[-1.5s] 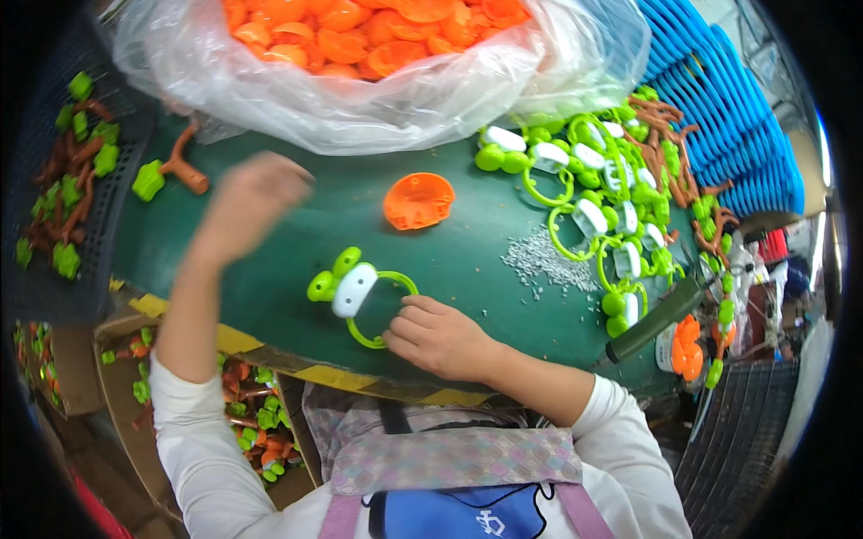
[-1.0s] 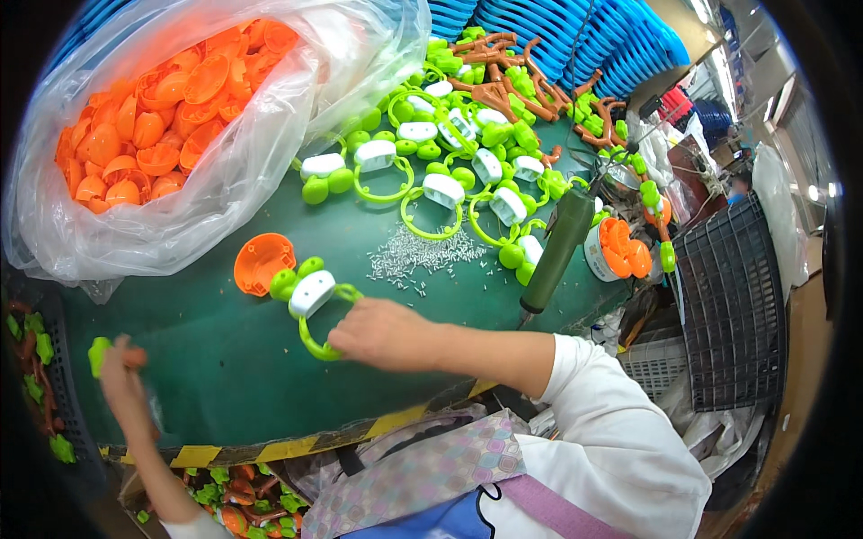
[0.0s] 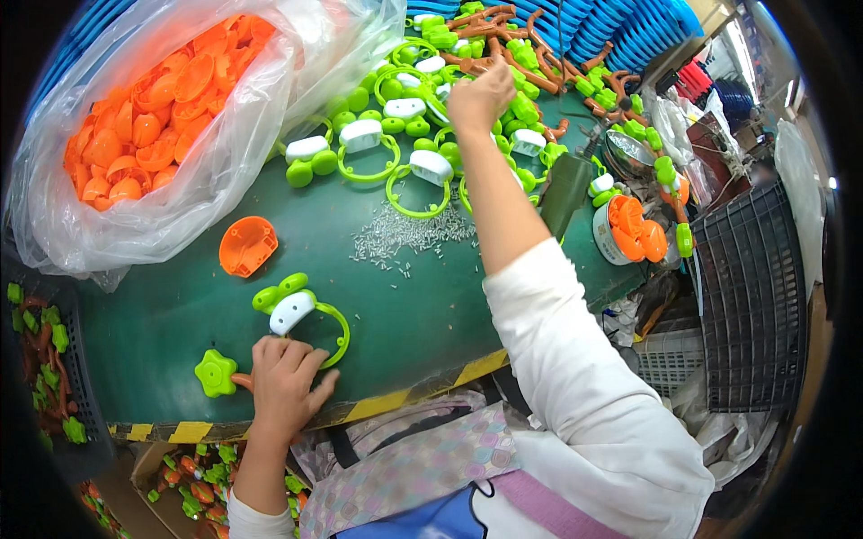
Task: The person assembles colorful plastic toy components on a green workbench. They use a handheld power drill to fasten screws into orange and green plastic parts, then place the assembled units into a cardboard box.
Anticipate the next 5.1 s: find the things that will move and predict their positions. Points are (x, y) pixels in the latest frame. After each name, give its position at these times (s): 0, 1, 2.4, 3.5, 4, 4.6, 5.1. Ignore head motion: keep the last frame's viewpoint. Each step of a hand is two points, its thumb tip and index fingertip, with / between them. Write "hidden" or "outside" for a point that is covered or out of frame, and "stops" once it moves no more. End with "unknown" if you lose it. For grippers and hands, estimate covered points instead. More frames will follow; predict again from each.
green ring with white frog face: (301, 321) (297, 321) hidden (305, 345) stops
brown branch with green flower: (243, 380) (243, 380) (251, 396) stops
brown branch with green flower: hidden (487, 66) (371, 415) (376, 394) (375, 388) (370, 380) (377, 422)
left hand: (324, 372)/(322, 358) (322, 378)/(313, 370) (343, 417)/(292, 350) (363, 413)/(346, 393) (358, 415)/(334, 402) (350, 381)/(311, 368) (377, 428)/(385, 404)
right hand: (451, 78)/(481, 58) (469, 84)/(453, 70) (263, 335)/(242, 372) (380, 407)/(370, 384) (399, 379)/(388, 358) (387, 408)/(363, 376) (390, 412)/(398, 425)

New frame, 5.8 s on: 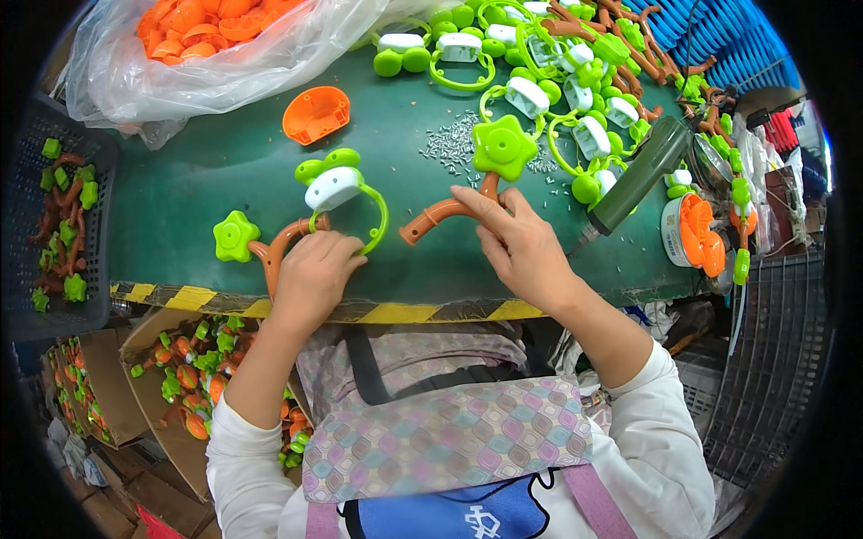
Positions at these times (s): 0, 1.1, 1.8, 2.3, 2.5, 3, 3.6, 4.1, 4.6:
green ring with white frog face: (338, 198) (334, 204) (332, 209) (332, 209) (332, 209) (332, 209) (332, 209) (335, 206) (344, 226)
brown branch with green flower: (483, 199) (429, 199) (430, 205) stops
orange half shell: hidden hidden hidden hidden hidden (146, 32) (269, 47) (367, 317) (345, 255)
orange half shell with screw holes: hidden hidden hidden hidden hidden hidden (192, 29) (237, 199) (237, 199)
orange half shell: hidden hidden hidden hidden hidden hidden (212, 68) (217, 142) (217, 142)
clear plastic bag of orange shells: (216, 38) (216, 38) (216, 38) outside (233, 2) outside (204, 71) stops
left hand: (359, 261)/(354, 249) (355, 267)/(342, 249) (189, 80)/(151, 70) (213, 121)/(184, 113) (210, 101)/(185, 99) (152, 44)/(145, 52) (279, 71)/(263, 8) (333, 275)/(334, 257) (334, 279)/(350, 253)
right hand: (484, 236)/(455, 192) (423, 228)/(413, 176) (427, 195)/(407, 154) (258, 87)/(235, 54) (283, 80)/(269, 65) (308, 67)/(298, 60) (304, 85)/(278, 70) (409, 316)/(409, 306) (386, 305)/(380, 288)

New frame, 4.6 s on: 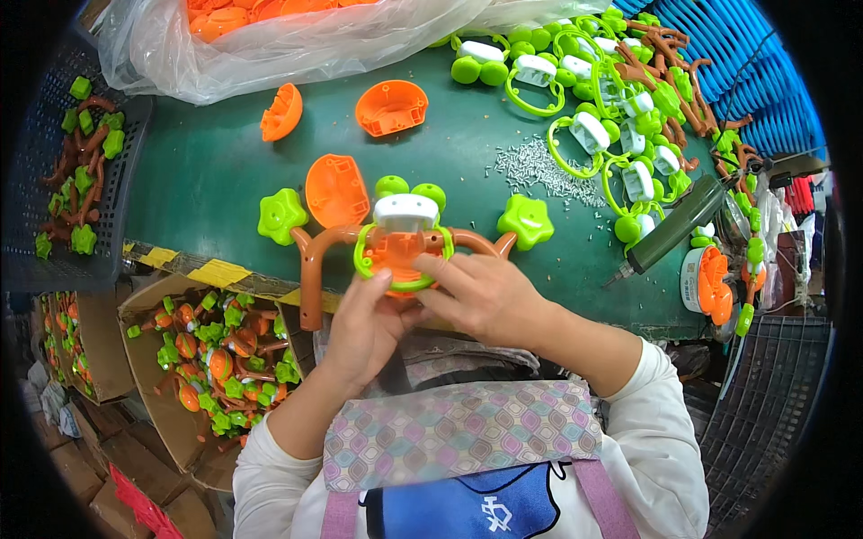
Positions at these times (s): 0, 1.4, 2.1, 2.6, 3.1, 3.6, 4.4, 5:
green ring with white frog face: (405, 226) (384, 275) (347, 243) (275, 261) (380, 214) (408, 217) (426, 203) (464, 228)
brown branch with green flower: (310, 247) (277, 265) (264, 260) (210, 292) (299, 227) (317, 222) (319, 203) (382, 163)
brown branch with green flower: (498, 248) (476, 275) (442, 278) (366, 284) (477, 279) (487, 283) (471, 313) (467, 317)
orange half shell: (403, 256) (384, 283) (348, 278) (278, 291) (392, 250) (391, 251) hidden hidden
orange half shell with screw holes: (337, 190) (337, 190) (337, 190) (327, 193) (405, 206) (429, 243) (398, 250) (439, 244)
left hand: (392, 279)/(405, 254) (364, 296)/(346, 245) (324, 283)/(330, 250) (266, 299)/(260, 273) (369, 237)/(371, 215) (399, 270)/(387, 218) (414, 263)/(396, 213) (437, 227)/(429, 204)
right hand: (436, 311)/(434, 294) (323, 259)/(307, 236) (416, 291)/(408, 254) (322, 211)/(320, 161) (418, 225)/(433, 142) (477, 264)/(422, 213) (431, 287)/(413, 218) (470, 270)/(428, 208)

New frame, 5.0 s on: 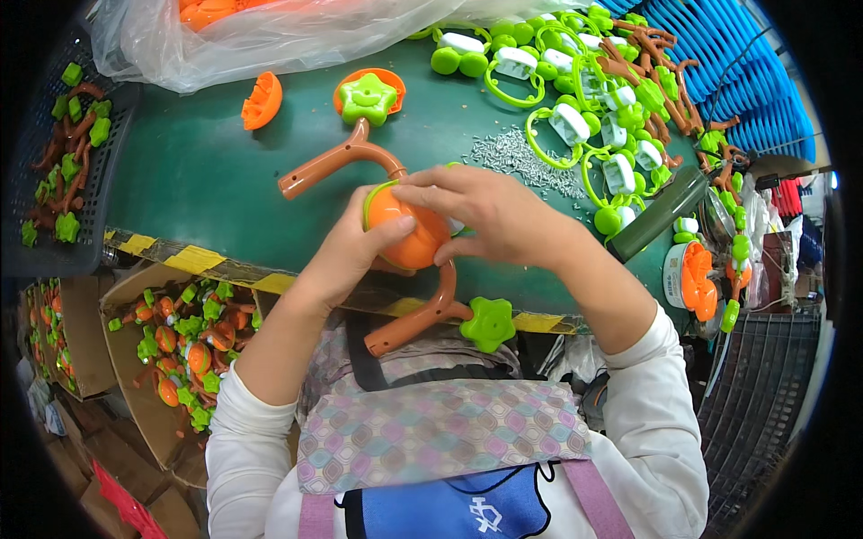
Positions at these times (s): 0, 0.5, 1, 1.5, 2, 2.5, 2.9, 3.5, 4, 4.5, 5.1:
green ring with white frog face: (438, 216) (373, 206) (376, 211) (447, 225) (453, 193) (455, 216) (451, 223) (419, 201) (436, 205) stops
brown branch with green flower: (355, 148) (358, 149) (360, 155) (369, 156) (368, 160) (368, 160) (366, 156) (346, 147) (366, 144) stops
brown branch with green flower: (441, 307) (444, 305) (443, 316) (444, 318) (447, 312) (443, 312) (438, 314) (423, 301) (437, 303) stops
orange half shell with screw holes: (407, 226) (408, 228) (408, 238) (414, 235) (414, 230) (413, 230) (408, 229) (391, 216) (407, 218) stops
left hand: (409, 212)/(404, 192) (408, 211)/(398, 189) (416, 226)/(405, 201) (418, 231)/(408, 205) (437, 228)/(421, 202) (427, 228)/(417, 198) (407, 212)/(410, 197) (383, 196)/(381, 183) (404, 202)/(393, 183) (399, 204)/(391, 185) (402, 209)/(392, 187)
right hand: (443, 258)/(400, 193) (441, 258)/(385, 198) (435, 274)/(400, 211) (386, 179)/(381, 173) (454, 274)/(411, 205) (439, 207)/(418, 170) (420, 205)/(393, 157) (526, 201)/(526, 193) (497, 211)/(504, 203) (425, 261)/(428, 251) (710, 250)/(718, 247)

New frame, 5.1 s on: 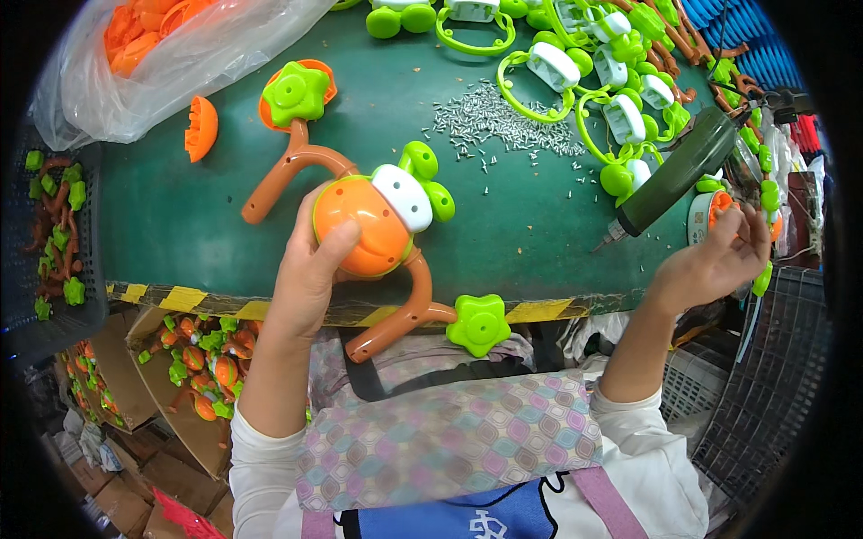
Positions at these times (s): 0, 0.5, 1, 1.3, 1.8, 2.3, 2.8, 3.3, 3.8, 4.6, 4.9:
dark green electric screwdriver: (677, 171) (711, 172) (591, 121) (618, 168) (588, 122) (589, 269) (546, 280) (523, 276) (537, 320) (621, 147) (620, 128)
left hand: (352, 217)/(349, 183) (343, 220)/(341, 187) (346, 222)/(344, 189) (347, 222)/(349, 190) (346, 222)/(345, 191) (350, 218)/(349, 189) (368, 218)/(361, 186) (364, 214)/(359, 185) (368, 219)/(359, 188) (363, 231)/(327, 178) (364, 236)/(346, 188)
right hand: (743, 218)/(752, 212) (721, 189)/(682, 142) (643, 121)/(537, 58) (709, 217)/(595, 73) (635, 125)/(533, 64) (656, 392)/(493, 162) (462, 386)/(427, 259) (680, 392)/(454, 129) (447, 405)/(401, 286) (615, 178)/(547, 92) (649, 145)/(564, 74)

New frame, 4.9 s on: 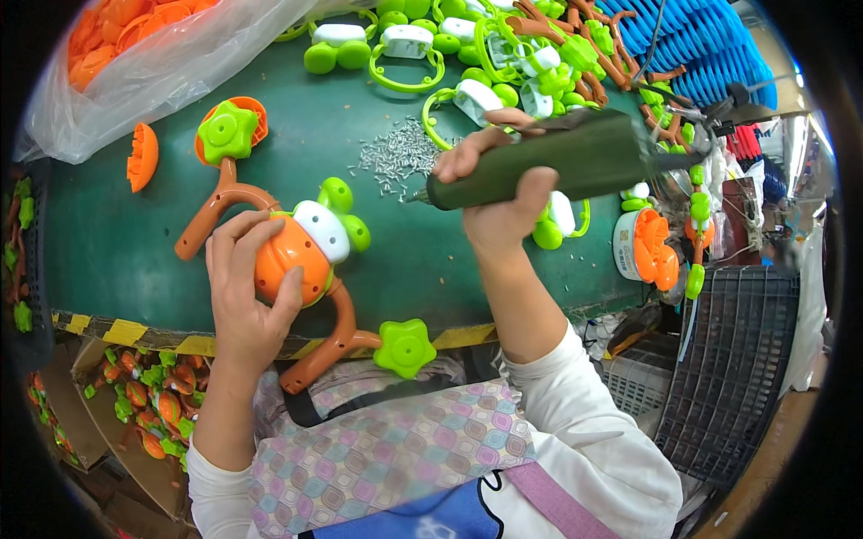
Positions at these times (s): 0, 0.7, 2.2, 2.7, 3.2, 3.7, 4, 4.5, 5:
green ring with white frog face: (322, 232) (315, 220) (286, 225) (281, 215) (301, 232) (311, 245) (315, 245) (324, 245) (304, 229)
brown branch with green flower: (227, 190) (222, 191) (195, 190) (194, 190) (205, 192) (211, 198) (213, 194) (216, 187) (206, 194)
brown branch with green flower: (345, 337) (344, 339) (312, 333) (311, 334) (323, 337) (330, 337) stops
orange half shell with screw holes: (290, 261) (290, 259) (255, 252) (253, 253) (268, 253) (279, 263) (279, 257) (281, 252) (271, 257)
dark green electric screwdriver: (537, 162) (509, 198) (450, 187) (392, 189) (374, 157) (276, 84) (280, 78) (404, 82) (540, 153)
left hand: (293, 272)/(276, 225) (305, 259)/(295, 252) (274, 278)/(234, 222) (272, 276)/(267, 261) (300, 271)/(242, 215) (311, 278)/(246, 221) (312, 273)/(244, 210) (308, 268)/(249, 211) (302, 270)/(280, 234)
right hand: (563, 177)/(486, 111) (653, 263)/(449, 56) (470, 232)/(358, 153) (617, 275)/(274, 81) (536, 243)/(277, 65) (197, 232)/(181, 145) (202, 213)/(193, 139) (300, 205)/(238, 70) (604, 198)/(464, 95)

